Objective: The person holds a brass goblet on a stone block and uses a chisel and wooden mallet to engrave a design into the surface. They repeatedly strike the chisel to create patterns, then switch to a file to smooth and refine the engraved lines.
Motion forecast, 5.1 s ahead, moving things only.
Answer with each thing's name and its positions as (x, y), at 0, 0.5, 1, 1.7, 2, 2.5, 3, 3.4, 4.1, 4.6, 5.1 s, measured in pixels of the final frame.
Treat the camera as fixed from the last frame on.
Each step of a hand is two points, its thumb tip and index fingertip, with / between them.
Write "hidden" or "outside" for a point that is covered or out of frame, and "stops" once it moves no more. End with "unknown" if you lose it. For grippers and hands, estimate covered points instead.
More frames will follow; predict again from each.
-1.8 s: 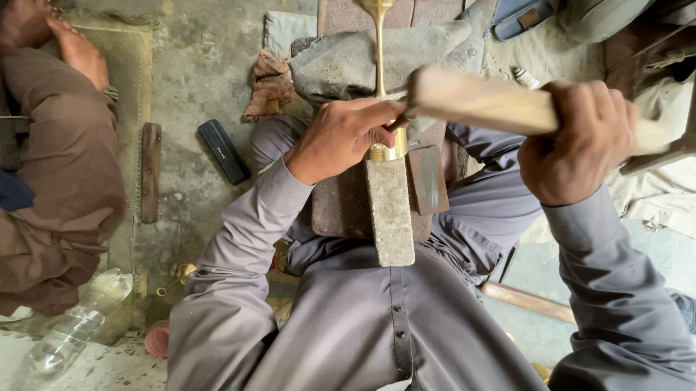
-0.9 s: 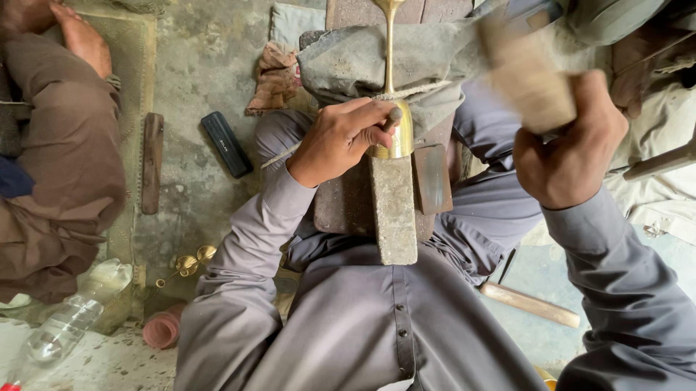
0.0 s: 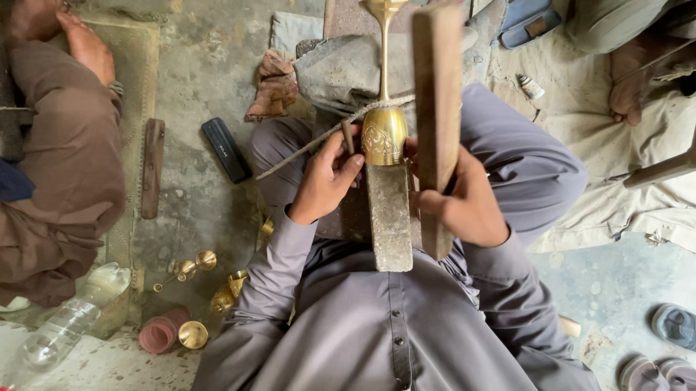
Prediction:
small metal chisel: (349, 141) (339, 136) (325, 140) (319, 155) (319, 154) (328, 150) (337, 148) (343, 141) (344, 143) stops
wooden stick mallet: (437, 133) (447, 129) (512, 174) (490, 133) stops
dark pointed metal divider (file-like tool): hidden hidden hidden (514, 255) (509, 263) (569, 244) (465, 121) (448, 121) (475, 123) (456, 129) (428, 149)
left hand: (364, 157)/(359, 126) (357, 146)/(351, 129) (341, 151)/(337, 139) (329, 164)/(332, 157) (329, 162)/(332, 155) (339, 155)/(339, 148) (360, 149)/(353, 124) (380, 152)/(364, 127) (376, 148)/(352, 122) (373, 149)/(350, 122) (369, 154)/(351, 122)
right hand: (423, 197)/(417, 142) (428, 193)/(413, 139) (461, 205)/(467, 171) (514, 254)/(552, 250) (512, 255)/(525, 251) (563, 245)/(570, 248) (457, 133)/(456, 121) (440, 127)/(443, 116) (461, 128)/(464, 118) (446, 134)/(448, 125) (420, 143)/(428, 137)

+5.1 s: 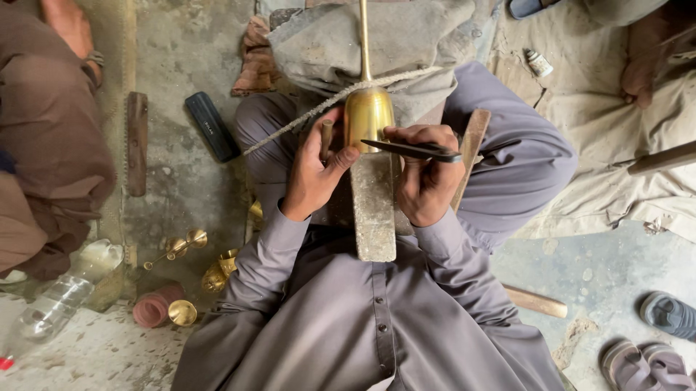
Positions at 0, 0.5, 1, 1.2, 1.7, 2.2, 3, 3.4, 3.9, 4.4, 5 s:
small metal chisel: (326, 139) (326, 137) (328, 137) (327, 133) (331, 137) (341, 133) (339, 138) (341, 139) (334, 137) (333, 138) (340, 139)
dark pointed metal divider (file-like tool): (413, 151) (394, 158) (396, 155) (399, 147) (429, 128) (439, 131) (446, 133) (436, 138) (391, 151) (375, 153) (444, 137)
left hand: (354, 149)/(338, 110) (357, 142)/(341, 111) (363, 143)/(343, 113) (364, 139)/(344, 112) (353, 150)/(347, 111) (377, 154)/(362, 119) (384, 157)/(347, 114) (385, 156)/(347, 114) (354, 140)/(349, 117) (362, 144)/(350, 116) (362, 154)/(358, 118)
right hand: (407, 141)/(416, 135) (406, 151)/(402, 139) (406, 147)/(405, 136) (408, 140)/(408, 134) (421, 132)/(429, 125) (429, 131)/(442, 124) (430, 126)/(441, 117) (424, 126)/(439, 114) (404, 144)/(402, 129) (407, 159)/(389, 134) (438, 138)/(448, 129)

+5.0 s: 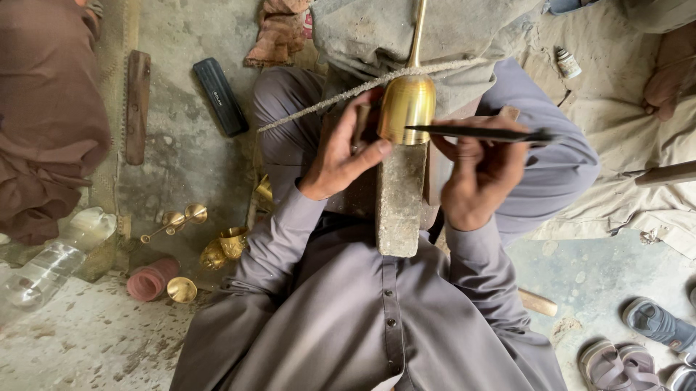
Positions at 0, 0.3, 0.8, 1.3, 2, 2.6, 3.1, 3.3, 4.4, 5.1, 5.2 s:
small metal chisel: (360, 123) (370, 112) (372, 115) (362, 110) (361, 106) (369, 108) (348, 105) (348, 108) (337, 129) (380, 152) (376, 146)
dark pointed metal divider (file-like tool): (481, 134) (523, 132) (522, 138) (532, 143) (539, 148) (534, 145) (514, 134) (484, 128) (421, 145) (421, 132) (419, 128)
left hand: (385, 142)/(380, 101) (419, 145)/(378, 91) (426, 142)/(379, 90) (389, 133)/(389, 100) (382, 129)/(390, 108) (399, 134)/(385, 98) (368, 116)/(375, 119) (365, 119)/(367, 116) (372, 129)/(368, 112) (386, 139)/(400, 118) (389, 134)/(399, 116)
right hand: (471, 133)/(482, 124) (502, 139)/(522, 126) (503, 143)/(522, 129) (519, 149)/(538, 133) (521, 149)/(542, 133) (518, 149)/(540, 134) (500, 139)/(519, 122) (471, 132)/(480, 121) (440, 147)/(439, 124) (442, 140)/(440, 114) (442, 139)/(440, 110)

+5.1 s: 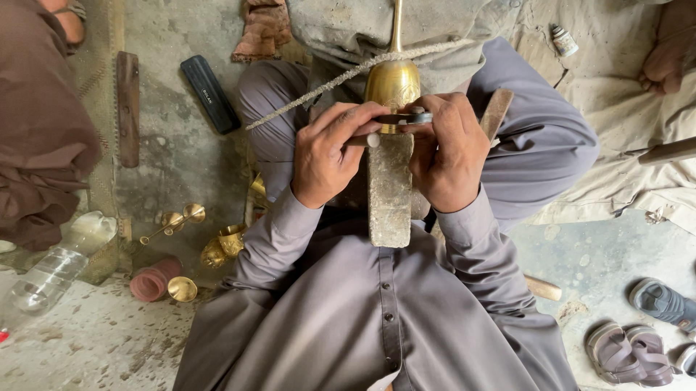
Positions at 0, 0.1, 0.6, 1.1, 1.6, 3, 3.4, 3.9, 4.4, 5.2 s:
small metal chisel: (363, 141) (359, 135) (362, 132) (363, 130) (372, 122) (368, 123) (367, 122) (366, 123) (365, 110) (364, 92)
dark pointed metal divider (file-like tool): (403, 118) (401, 114) (399, 109) (404, 99) (435, 84) (408, 103) (405, 102) (405, 102) (539, 107) (530, 117)
left hand: (370, 127)/(381, 104) (372, 122)/(380, 102) (365, 121)/(375, 100) (367, 120)/(376, 97) (366, 120)/(387, 89) (366, 123)/(380, 96) (369, 122)/(377, 96) (370, 122)/(378, 98) (367, 127)/(367, 85) (414, 127)/(379, 76)
right hand: (426, 125)/(420, 98) (426, 124)/(421, 94) (425, 126)/(414, 89) (428, 116)/(420, 96) (424, 102)/(427, 87) (426, 110)/(420, 92) (422, 109)/(417, 90) (428, 110)/(419, 91) (516, 113)/(524, 109) (509, 121)/(517, 111)

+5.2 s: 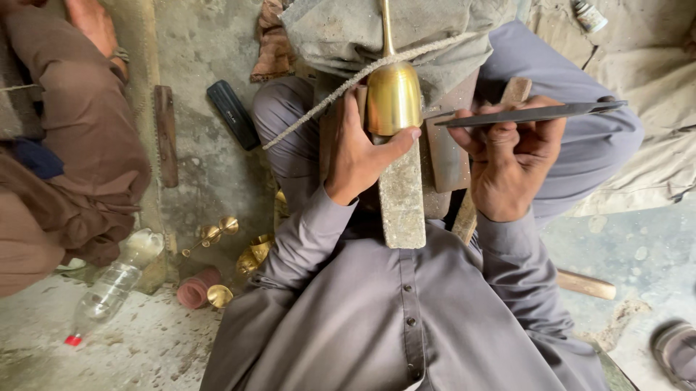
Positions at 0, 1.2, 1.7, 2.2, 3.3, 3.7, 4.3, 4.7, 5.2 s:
small metal chisel: (360, 104) (362, 117) (365, 117) (364, 119) (360, 124) (362, 121) stops
dark pointed metal divider (file-like tool): (531, 113) (481, 130) (428, 144) (425, 144) (465, 105) (469, 112) (556, 116) (504, 107) (491, 109)
left hand: (412, 134)/(376, 86) (411, 142)/(369, 86) (413, 146)/(370, 85) (412, 145)/(370, 86) (395, 144)/(381, 100) (393, 145)/(380, 98) (409, 144)/(364, 101) (402, 137)/(387, 101) (411, 138)/(381, 94)
right hand: (506, 119)/(517, 108) (457, 127)/(472, 116) (438, 134)/(431, 123) (434, 129)/(432, 122) (445, 112)/(457, 107) (452, 107)/(464, 98) (534, 117)/(544, 113) (474, 112)/(488, 102) (467, 113)/(480, 102)

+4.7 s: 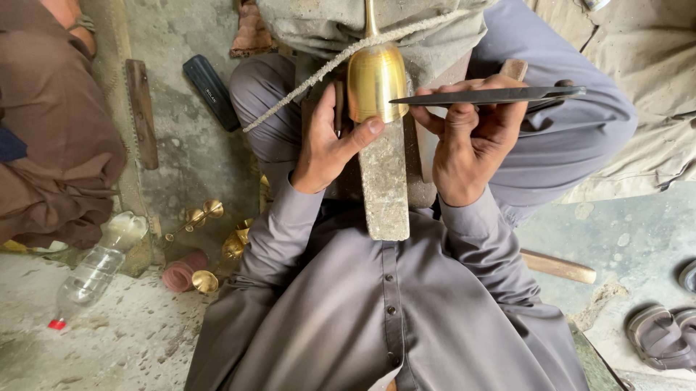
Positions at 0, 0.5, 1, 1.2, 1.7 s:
dark pointed metal divider (file-like tool): (489, 96) (476, 96) (414, 133) (395, 138) (403, 123)
left hand: (381, 124)/(367, 81) (390, 125)/(359, 74) (389, 129)/(360, 78) (390, 131)/(360, 82) (390, 128)/(357, 70)
right hand: (458, 100)/(473, 89) (451, 99)/(465, 88) (415, 112)/(419, 105) (409, 121)/(406, 111) (409, 107)/(410, 101)

